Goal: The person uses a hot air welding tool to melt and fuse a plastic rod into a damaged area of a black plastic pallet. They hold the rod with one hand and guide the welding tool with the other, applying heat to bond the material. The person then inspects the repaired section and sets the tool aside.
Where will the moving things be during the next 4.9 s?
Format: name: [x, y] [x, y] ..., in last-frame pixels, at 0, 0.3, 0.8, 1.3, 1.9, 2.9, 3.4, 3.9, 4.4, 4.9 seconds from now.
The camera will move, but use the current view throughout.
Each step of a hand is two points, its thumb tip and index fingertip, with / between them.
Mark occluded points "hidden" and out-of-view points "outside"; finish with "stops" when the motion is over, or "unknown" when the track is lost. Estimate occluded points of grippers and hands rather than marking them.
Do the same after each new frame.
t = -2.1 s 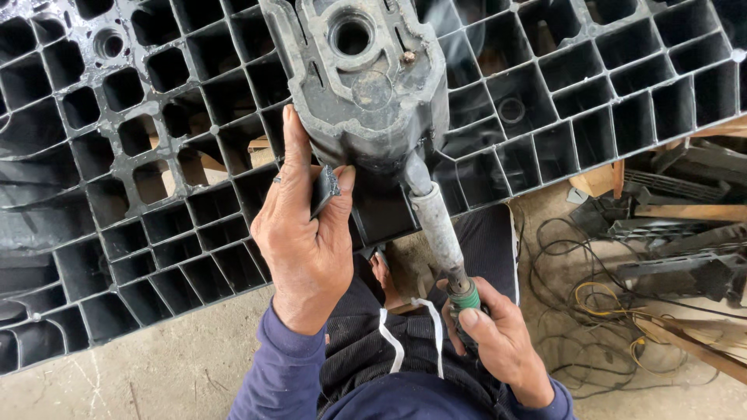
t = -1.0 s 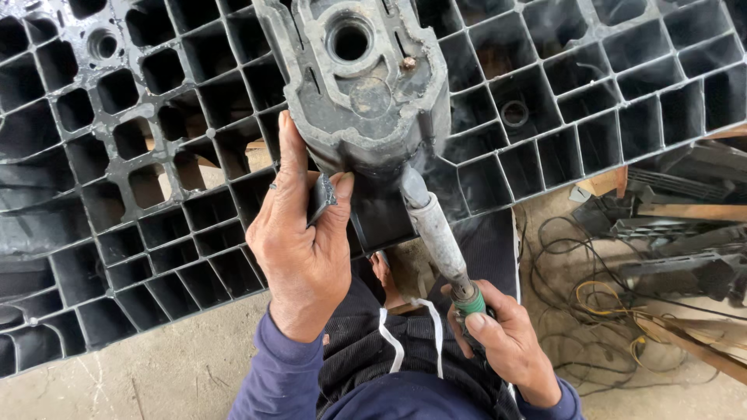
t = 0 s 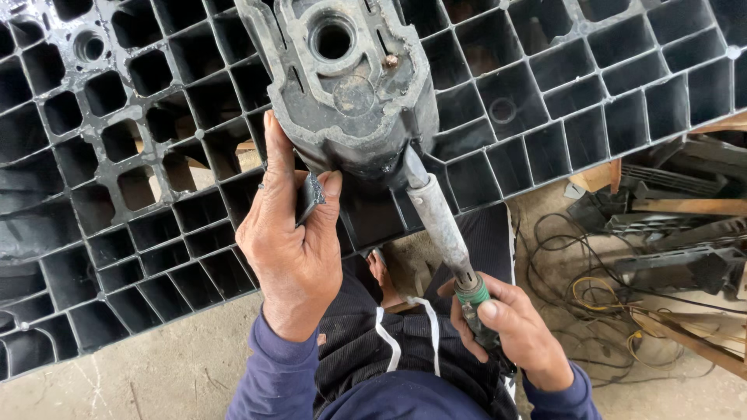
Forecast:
green-handled plastic welding iron: [461, 268] [467, 267] [463, 269] [452, 273] [454, 265] [483, 256] [505, 252] [526, 233] [495, 250] [482, 246]
left hand: [337, 174]/[271, 123] [335, 174]/[269, 120] [338, 173]/[268, 126] [336, 175]/[271, 125] [336, 176]/[277, 130] [328, 179]/[261, 130] [331, 180]/[264, 126] [330, 180]/[260, 131] [330, 187]/[265, 127] [336, 190]/[274, 127]
right hand: [485, 303]/[447, 292] [478, 306]/[458, 281] [483, 306]/[450, 291] [464, 309]/[439, 290] [459, 301]/[453, 271] [491, 293]/[499, 252] [511, 283]/[523, 244] [526, 260]/[546, 221] [491, 275]/[513, 236] [482, 274]/[496, 241]

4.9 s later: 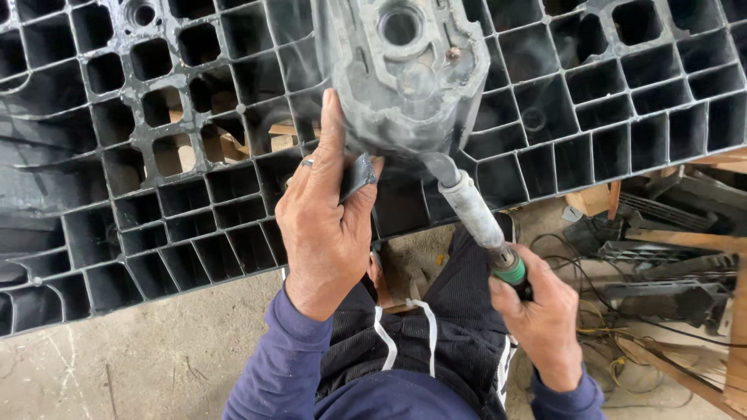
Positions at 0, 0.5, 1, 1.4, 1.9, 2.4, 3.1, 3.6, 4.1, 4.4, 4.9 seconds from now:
green-handled plastic welding iron: [496, 249] [456, 276] [450, 270] [449, 274] [445, 280] [428, 284] [442, 289] [440, 288] [442, 286] [440, 282] [451, 279]
small black plastic filler strip: [356, 176] [355, 216] [355, 219] [369, 230] [345, 217] [353, 216] [359, 215] [352, 213] stops
left hand: [373, 174]/[328, 104] [367, 172]/[344, 125] [372, 176]/[360, 145] [373, 183]/[377, 150] [359, 181]/[362, 174] [364, 185]/[368, 179] [368, 190]/[374, 182] [362, 187]/[368, 179] [364, 188]/[367, 181] stops
right hand: [494, 275]/[511, 244] [456, 311]/[462, 281] [445, 302]/[443, 272] [455, 312]/[437, 298] [458, 322]/[429, 305] [429, 322]/[416, 305] [458, 325]/[420, 317] [455, 325]/[423, 315] [460, 324]/[421, 315] [442, 319]/[426, 304] [463, 317]/[432, 304]

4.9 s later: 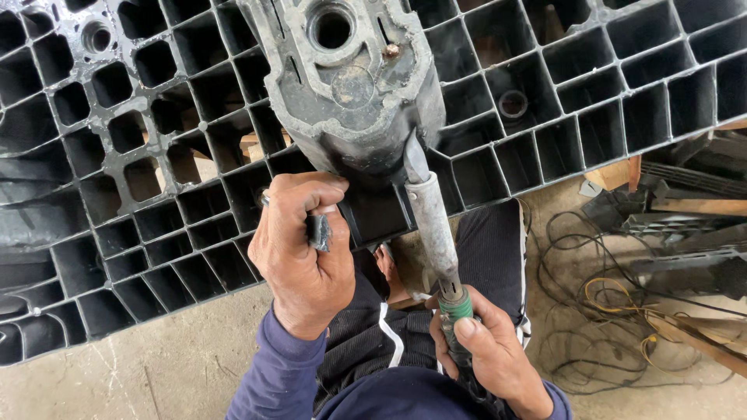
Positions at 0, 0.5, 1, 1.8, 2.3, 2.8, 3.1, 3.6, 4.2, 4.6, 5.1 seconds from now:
green-handled plastic welding iron: [448, 279] [445, 274] [509, 252] [485, 277] [491, 291] [497, 284] [492, 284] [478, 283] [505, 262] [503, 252] [499, 240]
small black plastic filler strip: [319, 231] [301, 266] [339, 290] [328, 276] [328, 276] [329, 276] [328, 274] [328, 275] [333, 273] [337, 270] [344, 265]
left hand: [329, 197]/[328, 194] [310, 213]/[315, 208] [335, 241]/[326, 234] [329, 239]/[315, 229] [331, 237]/[314, 226] [331, 236]/[315, 225] [331, 237]/[313, 226] [330, 238]/[314, 226] [329, 239]/[314, 228] [338, 233]/[318, 216] [338, 225]/[327, 211]
right hand: [462, 320]/[432, 305] [446, 311]/[445, 281] [518, 289]/[535, 243] [478, 313]/[507, 272] [480, 327]/[511, 289] [489, 316]/[520, 280] [477, 318]/[508, 282] [464, 315]/[495, 283] [497, 295]/[520, 262] [507, 284]/[528, 243] [497, 272]/[514, 235]

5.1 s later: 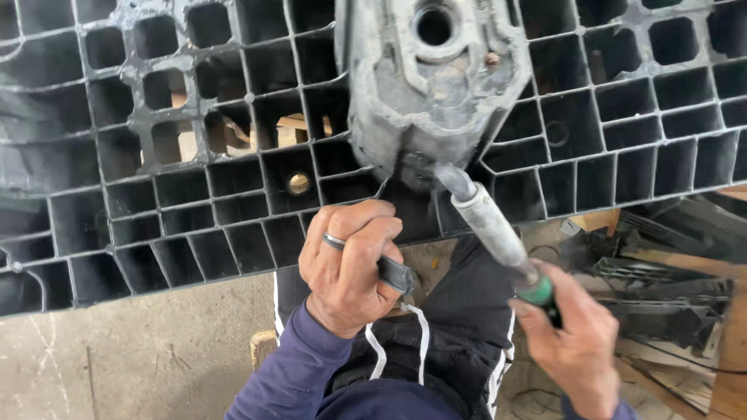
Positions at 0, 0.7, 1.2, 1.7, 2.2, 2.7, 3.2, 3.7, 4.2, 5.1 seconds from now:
green-handled plastic welding iron: [522, 267] [452, 286] [465, 290] [471, 293] [458, 297] [448, 303] [453, 301] [463, 295] [461, 295] [467, 287]
left hand: [387, 231]/[391, 218] [384, 224]/[408, 210] [386, 218]/[409, 211] [388, 217]/[408, 210] [388, 214]/[407, 210] [392, 212]/[410, 210] [391, 217]/[412, 215] [388, 221]/[408, 213] [389, 221]/[406, 217] [386, 228]/[398, 221]
right hand: [516, 298]/[537, 264] [456, 325]/[450, 290] [483, 330]/[447, 315] [502, 337]/[451, 317] [489, 334]/[435, 327] [460, 341]/[432, 328] [475, 340]/[434, 328] [492, 333]/[440, 322] [471, 336]/[448, 313] [462, 320]/[486, 282]

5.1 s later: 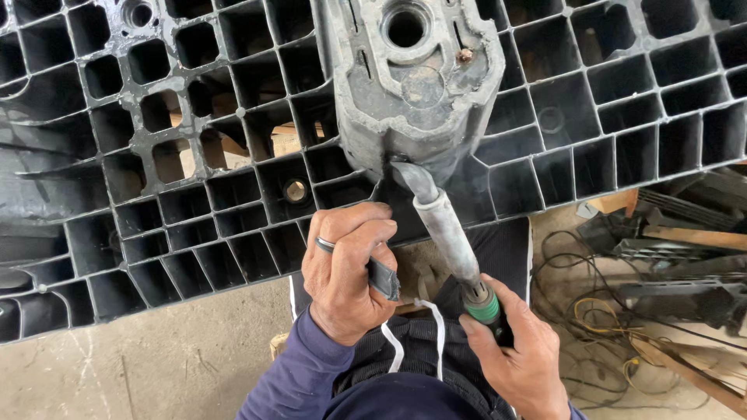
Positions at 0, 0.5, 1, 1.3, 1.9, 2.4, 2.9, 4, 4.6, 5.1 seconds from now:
green-handled plastic welding iron: [470, 283] [498, 281] [484, 291] [500, 280] [554, 261] [654, 175] [666, 116] [510, 189] [515, 198] [697, 355]
small black plastic filler strip: [383, 278] [380, 270] [367, 261] [373, 263] [399, 253] [394, 249] [395, 250] [403, 239] [441, 240] [598, 330]
left hand: [376, 229]/[385, 221] [367, 233]/[371, 222] [351, 227]/[350, 216] [359, 228]/[361, 219] [382, 235]/[389, 219] [379, 230]/[391, 214] [387, 227]/[396, 213] [385, 288]/[390, 244] [421, 298]/[420, 251] [606, 362]/[633, 322]
right hand: [467, 318]/[489, 278] [509, 306]/[543, 268] [506, 313]/[537, 274] [518, 303]/[547, 264] [560, 281]/[582, 241] [681, 207]/[694, 150] [696, 154]/[689, 111] [523, 239]/[510, 204] [494, 231]/[502, 199] [593, 360]/[617, 321]

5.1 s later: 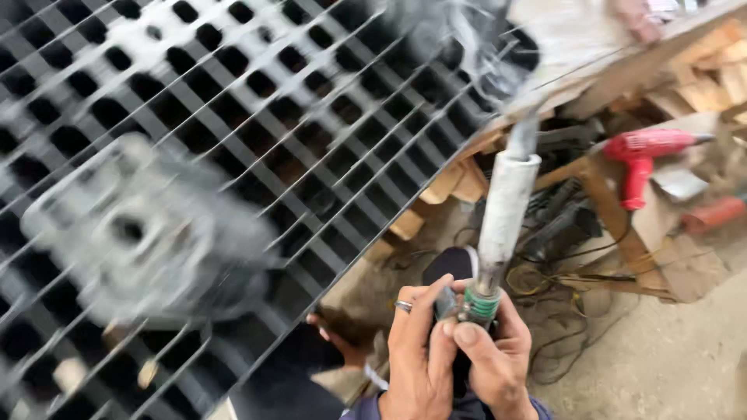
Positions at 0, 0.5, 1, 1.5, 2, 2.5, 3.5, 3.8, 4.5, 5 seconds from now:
green-handled plastic welding iron: [488, 280] outside outside outside outside outside stops
small black plastic filler strip: [445, 303] [651, 140] outside outside outside outside outside stops
large black plastic pallet: [198, 163] [198, 163] [198, 163] [198, 163] [198, 163] [198, 163] [198, 163] [198, 163] [303, 109] [280, 195]
left hand: [447, 321]/[445, 284] [655, 170]/[628, 132] outside outside outside outside [484, 57]/[458, 51] [453, 38]/[414, 38] [461, 30]/[397, 64] [526, 119]/[440, 152]
right hand: [463, 326]/[464, 289] [674, 141]/[699, 94] outside outside outside outside [459, 7]/outside [458, 0]/outside [490, 25]/[457, 29] [568, 151]/[515, 135]

